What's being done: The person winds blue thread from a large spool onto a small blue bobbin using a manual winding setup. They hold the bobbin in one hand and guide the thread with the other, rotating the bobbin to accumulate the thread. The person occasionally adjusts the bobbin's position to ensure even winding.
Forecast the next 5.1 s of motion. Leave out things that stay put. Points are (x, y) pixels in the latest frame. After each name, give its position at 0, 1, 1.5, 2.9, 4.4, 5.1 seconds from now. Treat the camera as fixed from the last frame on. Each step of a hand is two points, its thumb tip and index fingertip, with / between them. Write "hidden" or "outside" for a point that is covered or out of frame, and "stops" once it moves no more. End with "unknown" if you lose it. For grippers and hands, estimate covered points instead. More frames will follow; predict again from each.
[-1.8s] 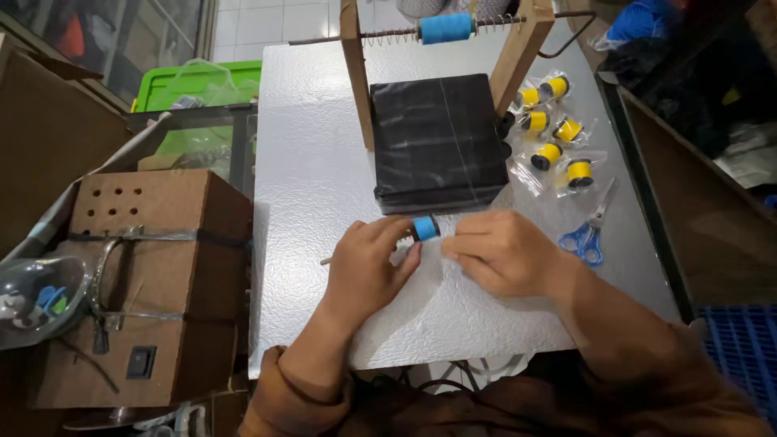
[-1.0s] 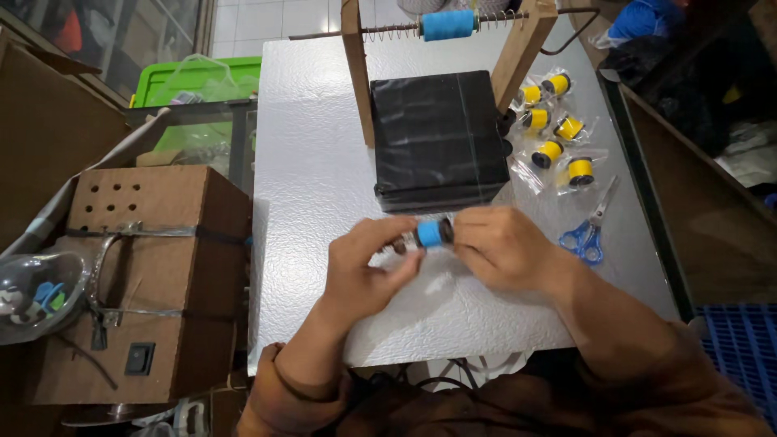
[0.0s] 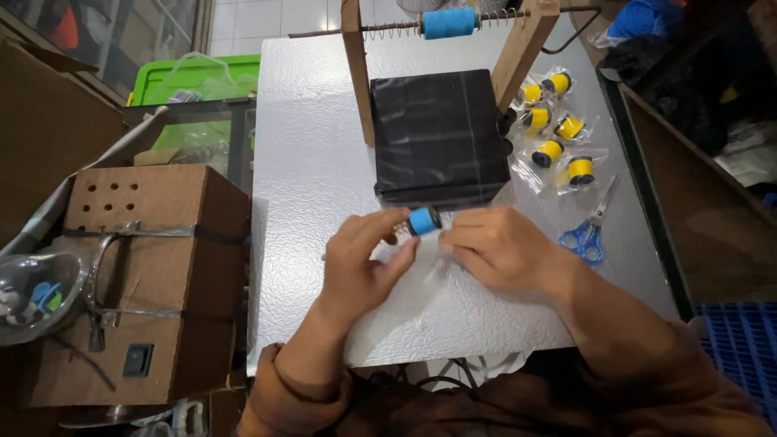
small blue bobbin on a metal rod: (421, 221) (423, 221) (419, 221) (420, 225) (444, 253) (433, 229)
left hand: (415, 240)/(410, 217) (416, 240)/(413, 218) (415, 239)/(414, 220) (414, 243)/(415, 222) (433, 266)/(436, 245) (428, 248)/(423, 229)
right hand: (447, 240)/(455, 257) (446, 247)/(452, 259) (444, 245)/(456, 262) (444, 244)/(450, 259) (459, 225)/(458, 242) (455, 243)/(462, 256)

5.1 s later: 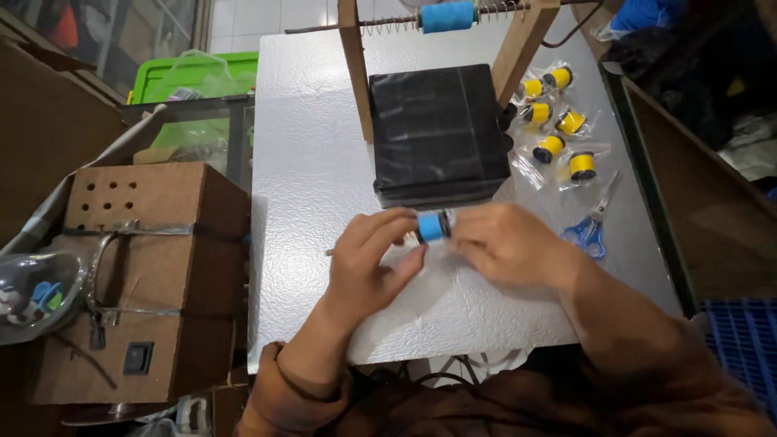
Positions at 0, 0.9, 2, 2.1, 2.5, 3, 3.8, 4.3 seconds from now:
small blue bobbin on a metal rod: (431, 227) (438, 241) (427, 225) (430, 230) (431, 228) (429, 227) (452, 257) (451, 257)
left hand: (426, 246)/(421, 227) (430, 254)/(427, 239) (421, 243)/(419, 226) (420, 245)/(422, 229) (427, 246)/(425, 230) (421, 242)/(422, 227) (439, 267)/(446, 253) (440, 268)/(445, 252)
right hand: (454, 240)/(461, 254) (452, 230)/(458, 245) (445, 250)/(453, 262) (444, 248)/(459, 262) (448, 252)/(458, 265) (449, 253)/(460, 266) (454, 223)/(452, 234) (461, 216)/(462, 229)

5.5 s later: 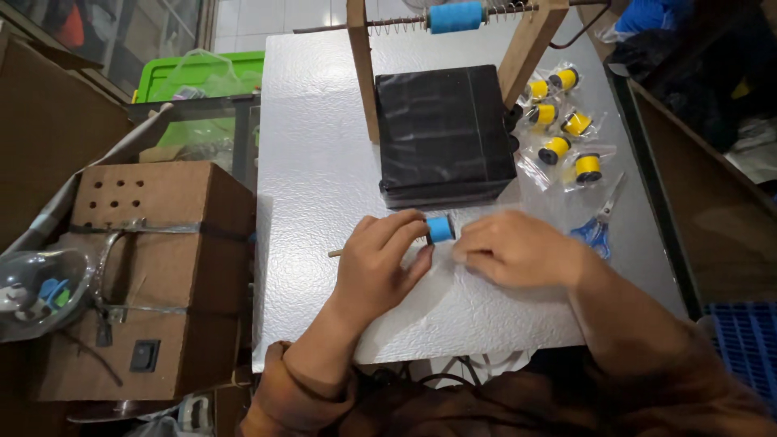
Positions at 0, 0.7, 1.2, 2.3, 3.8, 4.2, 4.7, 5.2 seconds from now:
small blue bobbin on a metal rod: (439, 228) (457, 259) (457, 258) (460, 257) (453, 250) (457, 259) stops
left hand: (430, 246)/(431, 229) (447, 271)/(450, 256) (446, 270)/(451, 251) (450, 272)/(451, 255) (446, 264)/(443, 247) (446, 273)/(448, 255) stops
right hand: (463, 255)/(462, 267) (466, 224)/(461, 234) (466, 224)/(466, 237) (465, 228)/(469, 241) (463, 232)/(465, 245) (465, 224)/(469, 243) stops

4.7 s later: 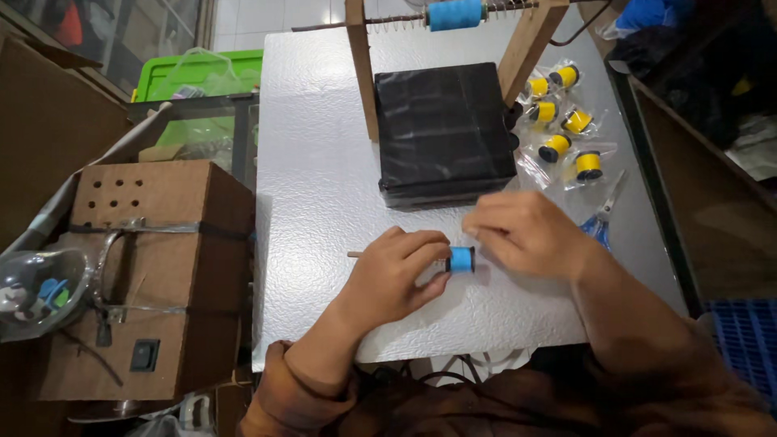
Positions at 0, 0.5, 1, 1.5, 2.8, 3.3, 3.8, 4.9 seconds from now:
small blue bobbin on a metal rod: (460, 259) (459, 257) (462, 261) (455, 252) (449, 242) (463, 258) (452, 250) (444, 241)
left hand: (448, 271)/(453, 252) (445, 267)/(450, 252) (446, 273)/(453, 257) (440, 263)/(446, 248) (441, 259)/(440, 241) (453, 272)/(453, 257) (443, 266)/(444, 249) (436, 258)/(432, 245)
right hand: (466, 227)/(473, 243) (464, 226)/(474, 245) (471, 230)/(469, 241) (469, 234)/(469, 248) (459, 249)/(471, 259) (462, 229)/(475, 246) (462, 240)/(466, 251) (456, 255)/(468, 264)

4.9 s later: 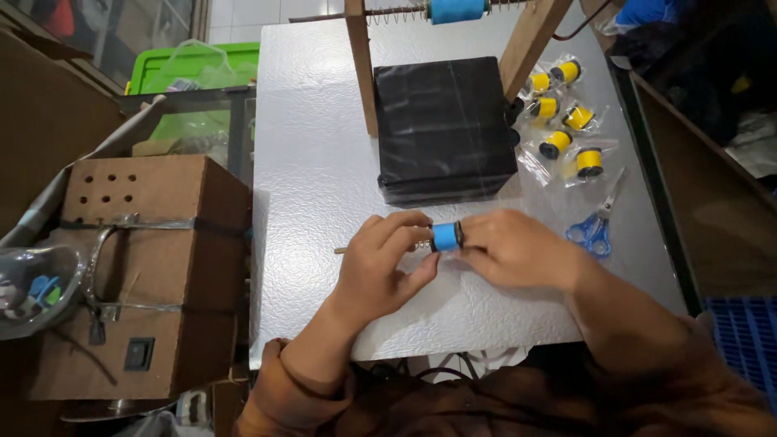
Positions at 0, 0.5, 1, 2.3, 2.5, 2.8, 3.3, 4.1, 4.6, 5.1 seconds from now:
small blue bobbin on a metal rod: (444, 237) (448, 242) (449, 240) (455, 250) (462, 262) (446, 242) (438, 227) (462, 272) (442, 235) (442, 238)
left hand: (436, 254)/(433, 241) (441, 258)/(435, 243) (441, 256)/(438, 244) (439, 259)/(446, 245) (449, 274)/(454, 256) (436, 253)/(437, 242) (429, 245)/(430, 228) (449, 281)/(459, 267) (428, 249)/(436, 231) (429, 256)/(435, 237)
right hand: (456, 251)/(469, 260) (460, 241)/(473, 253) (465, 239)/(464, 243) (460, 238)/(469, 253) (458, 226)/(460, 242) (456, 254)/(462, 267) (456, 257)/(468, 273) (465, 233)/(465, 252) (459, 250)/(467, 265) (456, 252)/(472, 270)

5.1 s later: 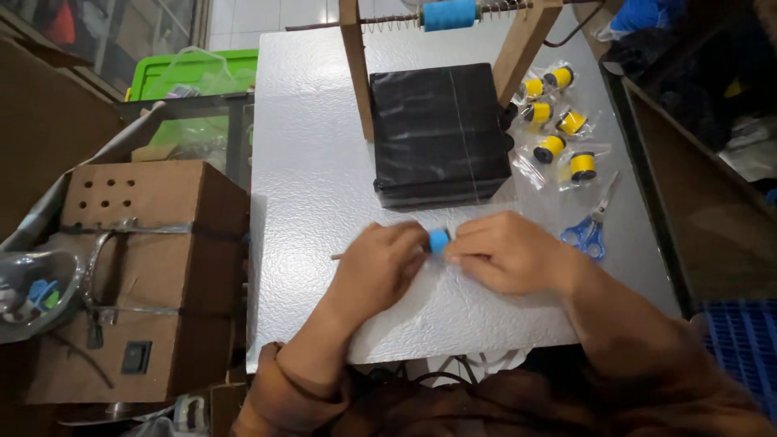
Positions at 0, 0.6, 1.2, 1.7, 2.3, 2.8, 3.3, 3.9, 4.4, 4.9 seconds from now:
small blue bobbin on a metal rod: (437, 240) (459, 272) (440, 236) (436, 237) (430, 227) (429, 232) (435, 247) (456, 272) stops
left hand: (424, 258)/(430, 239) (444, 284)/(451, 264) (432, 258)/(428, 234) (427, 255)/(423, 232) (421, 246)/(419, 226) (423, 250)/(423, 228) (426, 265)/(426, 245) (441, 285)/(446, 270) stops
right hand: (450, 255)/(466, 272) (456, 228)/(465, 244) (451, 249)/(460, 258) (452, 247)/(459, 257) (446, 253)/(459, 266) (450, 259)/(456, 271) (454, 258)/(454, 270) (457, 225)/(470, 245) (457, 228)/(466, 247) (453, 229)/(463, 248)

